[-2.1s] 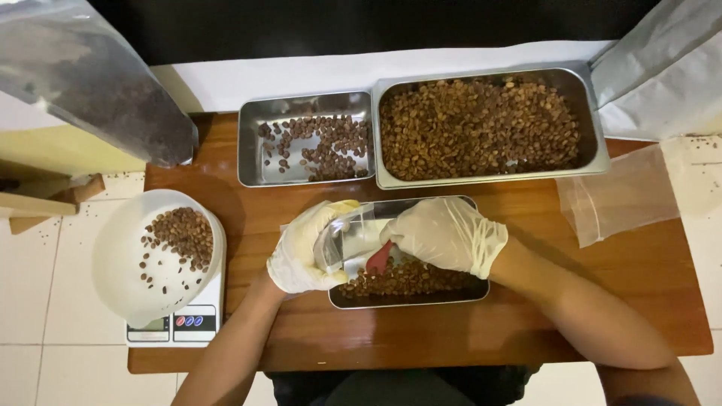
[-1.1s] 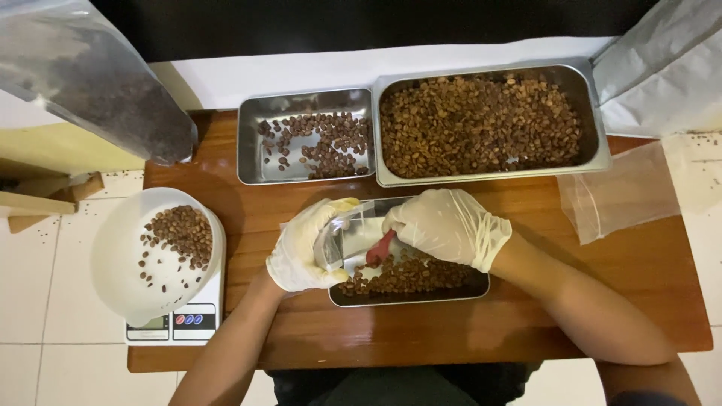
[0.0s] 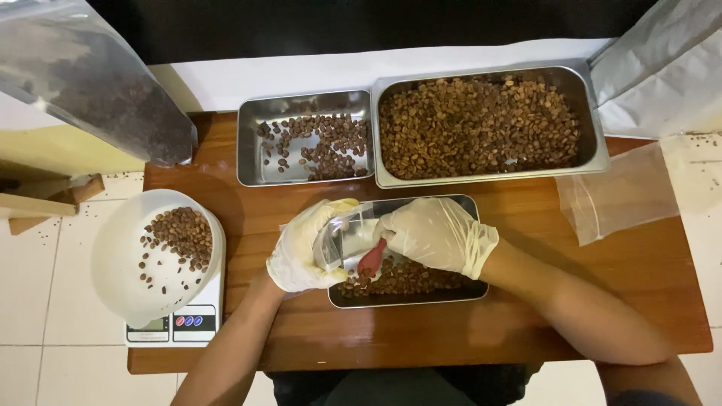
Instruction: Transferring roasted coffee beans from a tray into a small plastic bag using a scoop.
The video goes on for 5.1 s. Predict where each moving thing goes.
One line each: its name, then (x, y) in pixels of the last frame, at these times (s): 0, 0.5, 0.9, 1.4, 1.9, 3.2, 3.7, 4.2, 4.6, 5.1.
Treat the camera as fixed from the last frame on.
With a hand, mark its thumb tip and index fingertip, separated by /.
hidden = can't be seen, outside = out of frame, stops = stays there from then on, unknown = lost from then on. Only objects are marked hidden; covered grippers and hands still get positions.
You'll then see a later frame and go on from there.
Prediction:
small red plastic scoop: (372, 258) (399, 247) (363, 215) (394, 233) (371, 243) (363, 265) stops
right hand: (383, 238)/(399, 243) (430, 210)/(414, 226) (409, 211)/(389, 208) (403, 224)/(398, 231) (390, 227)/(377, 235) (379, 248)/(371, 259) (383, 247)/(366, 258) (380, 239)/(369, 255) stops

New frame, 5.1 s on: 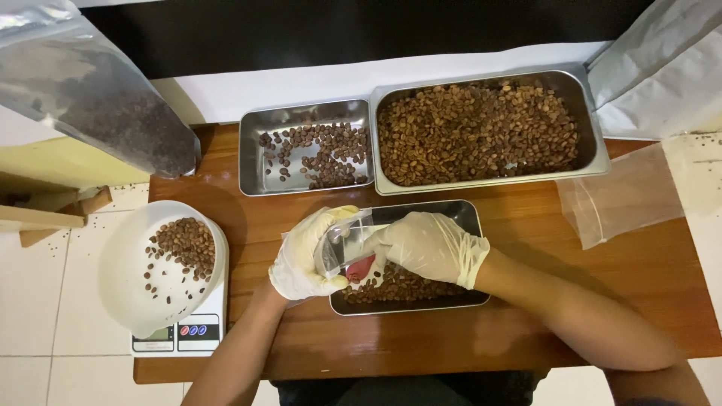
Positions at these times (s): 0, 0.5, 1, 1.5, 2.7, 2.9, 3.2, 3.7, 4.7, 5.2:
small red plastic scoop: (362, 266) (381, 257) (361, 270) (371, 266) (468, 264) (426, 259) (410, 255) (391, 285) (393, 274) (403, 261)
right hand: (373, 249)/(369, 262) (390, 234)/(388, 244) (373, 252)/(371, 260) (379, 239)/(373, 245) (463, 236)/(444, 249) (436, 245)/(426, 249) (423, 246)/(430, 251) (409, 281)/(409, 285) (409, 258)/(395, 257) (426, 253)/(425, 254)

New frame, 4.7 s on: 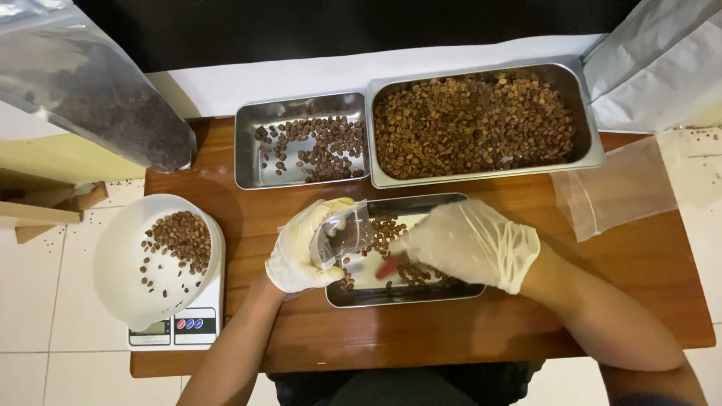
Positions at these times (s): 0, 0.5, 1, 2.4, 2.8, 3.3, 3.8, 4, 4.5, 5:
small red plastic scoop: (389, 266) (400, 254) (396, 237) (365, 256) (397, 245) (397, 241) (380, 215) (414, 239) (418, 269) (399, 270)
right hand: (406, 250)/(392, 250) (423, 246)/(422, 248) (420, 225)/(421, 228) (388, 245)/(401, 258) (439, 219)/(448, 237) (439, 214)/(424, 220) (420, 205)/(394, 195) (451, 213)/(417, 226) (430, 244)/(443, 268) (412, 259)/(441, 270)

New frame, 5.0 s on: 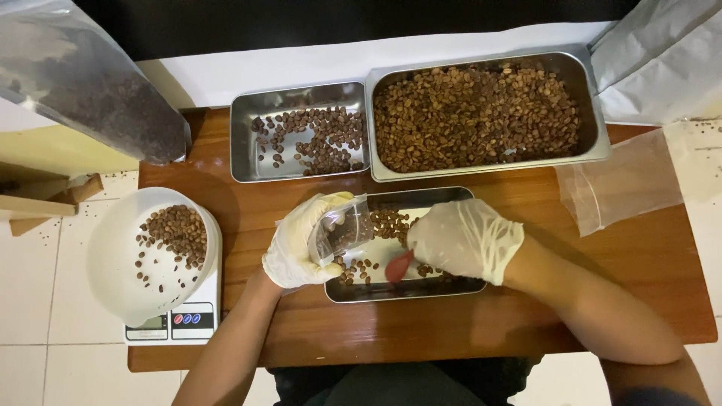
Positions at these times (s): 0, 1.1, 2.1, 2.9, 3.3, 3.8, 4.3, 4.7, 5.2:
small red plastic scoop: (399, 265) (360, 264) (374, 262) (365, 208) (350, 251) (350, 252) (344, 260) (354, 241) (353, 228)
small clear plastic bag: (337, 228) (335, 229) (336, 230) (336, 232) (325, 267) (337, 268) (337, 269) (246, 250) (250, 252)
left hand: (349, 280)/(353, 207) (344, 280)/(350, 205) (348, 282)/(352, 204) (346, 272)/(347, 203) (351, 318)/(328, 216) (372, 290)/(362, 230) (353, 301)/(355, 218) (227, 314)/(220, 177) (254, 296)/(232, 192)
right hand: (413, 254)/(442, 265) (374, 251)/(399, 258) (387, 229)/(410, 249) (423, 205)/(385, 196) (440, 248)/(357, 249) (414, 259)/(377, 246) (400, 244)/(362, 241) (433, 220)/(395, 230) (428, 211)/(383, 221)

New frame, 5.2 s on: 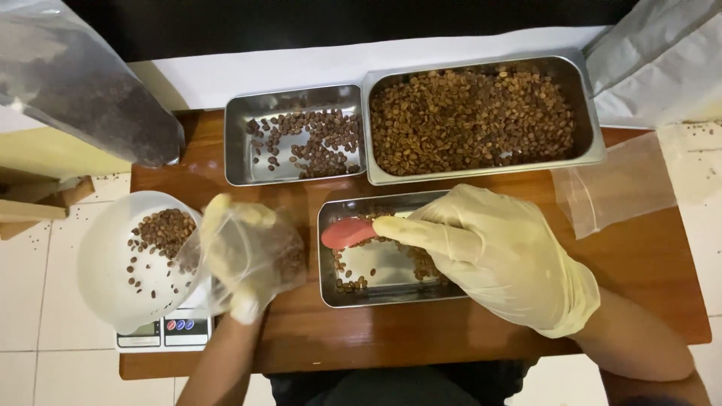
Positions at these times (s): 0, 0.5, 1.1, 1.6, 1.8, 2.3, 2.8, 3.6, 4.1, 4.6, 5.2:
small red plastic scoop: (351, 232) (353, 229) (338, 240) (309, 257) (314, 276) (321, 259) (373, 242) (373, 272) (373, 264) (362, 269) (363, 268)
small clear plastic bag: (246, 257) (253, 266) (271, 300) (248, 263) (251, 253) (257, 262) (306, 242) (328, 248) stops
left hand: (250, 302)/(227, 195) (245, 350)/(220, 231) (276, 306)/(264, 228) (193, 322)/(227, 196) (179, 293)/(243, 176) (266, 340)/(275, 219) (334, 280)/(303, 189) (344, 301)/(343, 221) (349, 296)/(348, 219) stops
right hand: (426, 215)/(382, 225) (417, 223)/(375, 223) (382, 248)/(349, 237) (374, 263)/(337, 258) (370, 271)/(333, 272) (369, 263)/(343, 259) (394, 235)/(385, 238) (383, 265)/(393, 275) (386, 239)/(406, 258) (371, 259)/(397, 262) (373, 248)/(392, 252)

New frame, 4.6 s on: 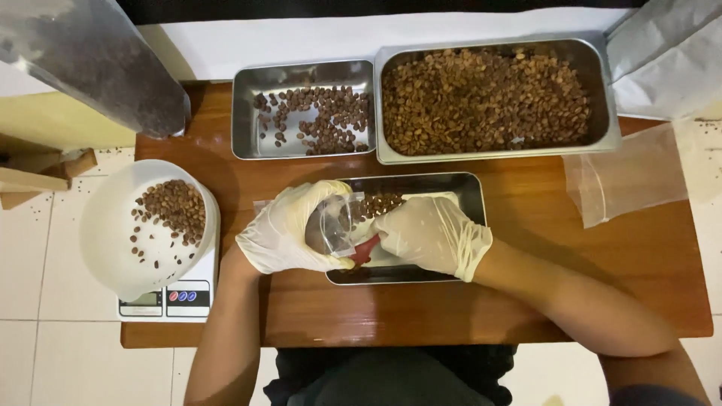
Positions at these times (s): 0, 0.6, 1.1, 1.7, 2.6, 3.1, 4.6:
small red plastic scoop: (365, 249) (367, 248) (367, 247) (367, 250) (361, 204) (385, 249) (361, 201)
right hand: (375, 239)/(402, 243) (378, 228)/(397, 234) (382, 226)/(390, 231) (373, 227)/(394, 232) (406, 198)/(392, 199) (392, 231)/(394, 248) (406, 197)/(385, 187)

